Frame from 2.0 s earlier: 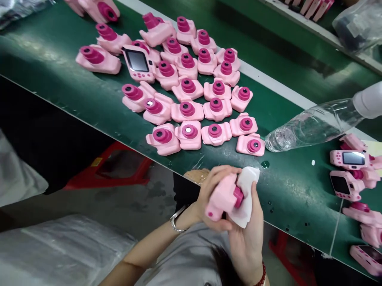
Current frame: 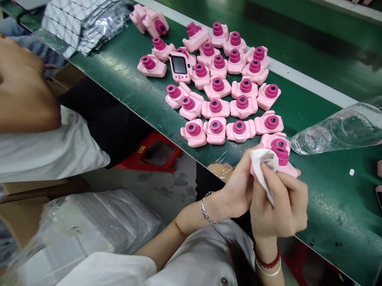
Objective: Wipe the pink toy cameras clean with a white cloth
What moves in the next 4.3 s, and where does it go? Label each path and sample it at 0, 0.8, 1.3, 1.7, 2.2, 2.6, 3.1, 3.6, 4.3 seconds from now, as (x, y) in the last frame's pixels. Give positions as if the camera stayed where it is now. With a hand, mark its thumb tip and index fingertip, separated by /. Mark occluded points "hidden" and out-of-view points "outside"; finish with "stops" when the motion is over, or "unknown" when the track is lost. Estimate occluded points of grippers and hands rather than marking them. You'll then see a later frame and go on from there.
white cloth: (263, 167) (310, 186) (261, 192) (262, 181) (264, 169) (262, 166) (270, 170) (255, 175) (252, 178)
pink toy camera: (282, 163) (263, 163) (252, 171) (258, 181) (251, 180) (262, 167) (249, 164) (255, 153) hidden
left hand: (260, 140)/(284, 161) (251, 146)/(282, 162) (240, 154)/(259, 173) (261, 203)/(275, 157) (254, 195)/(266, 142) (260, 146)/(269, 146) (249, 149)/(261, 147) (250, 140)/(257, 141) unknown
right hand: (262, 174)/(260, 171) (324, 178)/(306, 186) (270, 191)/(264, 192) unknown

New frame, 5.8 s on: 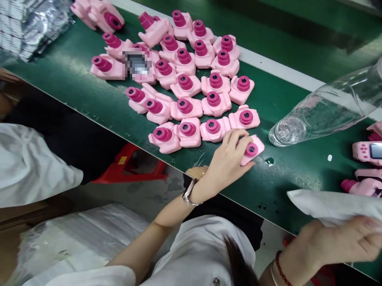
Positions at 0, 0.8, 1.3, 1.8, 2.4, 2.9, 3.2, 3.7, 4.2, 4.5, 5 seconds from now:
white cloth: hidden (267, 184) (275, 183) (284, 186) (295, 191) (252, 177) (280, 197) (286, 196) (272, 195) (238, 184) (293, 201)
pink toy camera: (251, 149) (247, 174) (249, 183) (251, 185) (231, 182) (227, 171) (227, 166) (241, 165) (248, 171) (248, 167) (244, 157)
left hand: (252, 160)/(256, 144) (251, 175)/(239, 165) (259, 211)/(260, 158) (260, 209)/(266, 156) (221, 154)/(269, 164) (222, 148)/(257, 162) (219, 137)/(261, 160) (228, 137)/(269, 159) (226, 149)/(263, 151) (227, 143)/(259, 151) (224, 132)/(260, 148)

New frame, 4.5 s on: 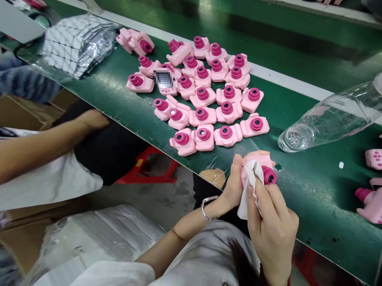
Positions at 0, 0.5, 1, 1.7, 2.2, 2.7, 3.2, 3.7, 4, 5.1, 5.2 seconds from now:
white cloth: (251, 184) (303, 204) (250, 200) (280, 200) (286, 189) (245, 159) (288, 173) (260, 192) (277, 173) (246, 176) (267, 184)
pink toy camera: (260, 168) (257, 159) (256, 163) (247, 153) (258, 152) (269, 157) (254, 157) (243, 166) (238, 175) (257, 159) (250, 160)
left hand: (242, 146)/(269, 155) (236, 137)/(271, 151) (247, 155)/(264, 153) (219, 129)/(260, 137) (236, 139)/(273, 148) (249, 146)/(267, 146) (242, 145)/(267, 152) (240, 147)/(253, 158) (233, 149)/(248, 167) (265, 180)/(266, 131) (271, 177)/(266, 133)
right hand: (252, 192)/(249, 178) (310, 197)/(301, 200) (255, 199)/(247, 179) (287, 191)/(279, 203) (296, 176)/(287, 179) (239, 167)/(236, 161) (297, 161)/(288, 166) (259, 185)/(248, 182) (285, 160)/(277, 179) (250, 184)/(241, 176) (266, 182)/(256, 179)

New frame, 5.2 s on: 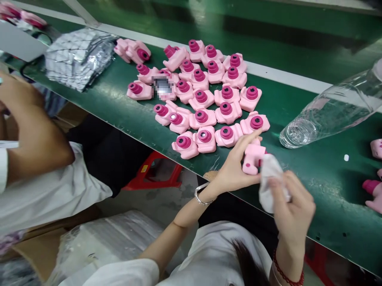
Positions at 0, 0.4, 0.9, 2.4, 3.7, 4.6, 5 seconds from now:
white cloth: (272, 181) (255, 183) (267, 171) (305, 169) (347, 198) hidden hidden
pink toy camera: (253, 158) (257, 163) (251, 166) (268, 184) (270, 177) (319, 166) (319, 166)
pink toy camera: (229, 135) (229, 135) (229, 135) (229, 135) (229, 135) (229, 135) (250, 167)
left hand: (275, 174)/(267, 131) (255, 145)/(263, 147) (249, 148)/(263, 150) (276, 202)/(274, 163) (279, 204)/(272, 150) (264, 152)/(262, 135) (255, 174)/(247, 145)
right hand: (270, 179)/(260, 177) (255, 187)/(245, 178) (268, 183)/(258, 168) (310, 164)/(305, 165) (356, 193)/(353, 195) unknown

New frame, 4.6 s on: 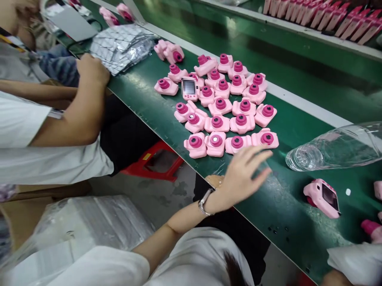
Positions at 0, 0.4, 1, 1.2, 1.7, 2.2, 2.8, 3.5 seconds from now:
white cloth: hidden hidden (293, 202) (302, 216) (268, 188) (288, 213) (287, 216) (312, 200)
pink toy camera: (238, 144) (253, 182) (258, 200) (248, 191) (249, 187) (260, 187) (257, 185) (270, 191)
left hand: (269, 170)/(271, 154) (257, 189)/(254, 160) (272, 218)/(271, 184) (246, 187)/(265, 176) (249, 171)/(267, 168) (246, 163)/(268, 168) (245, 155)/(269, 169) (261, 152)/(284, 177)

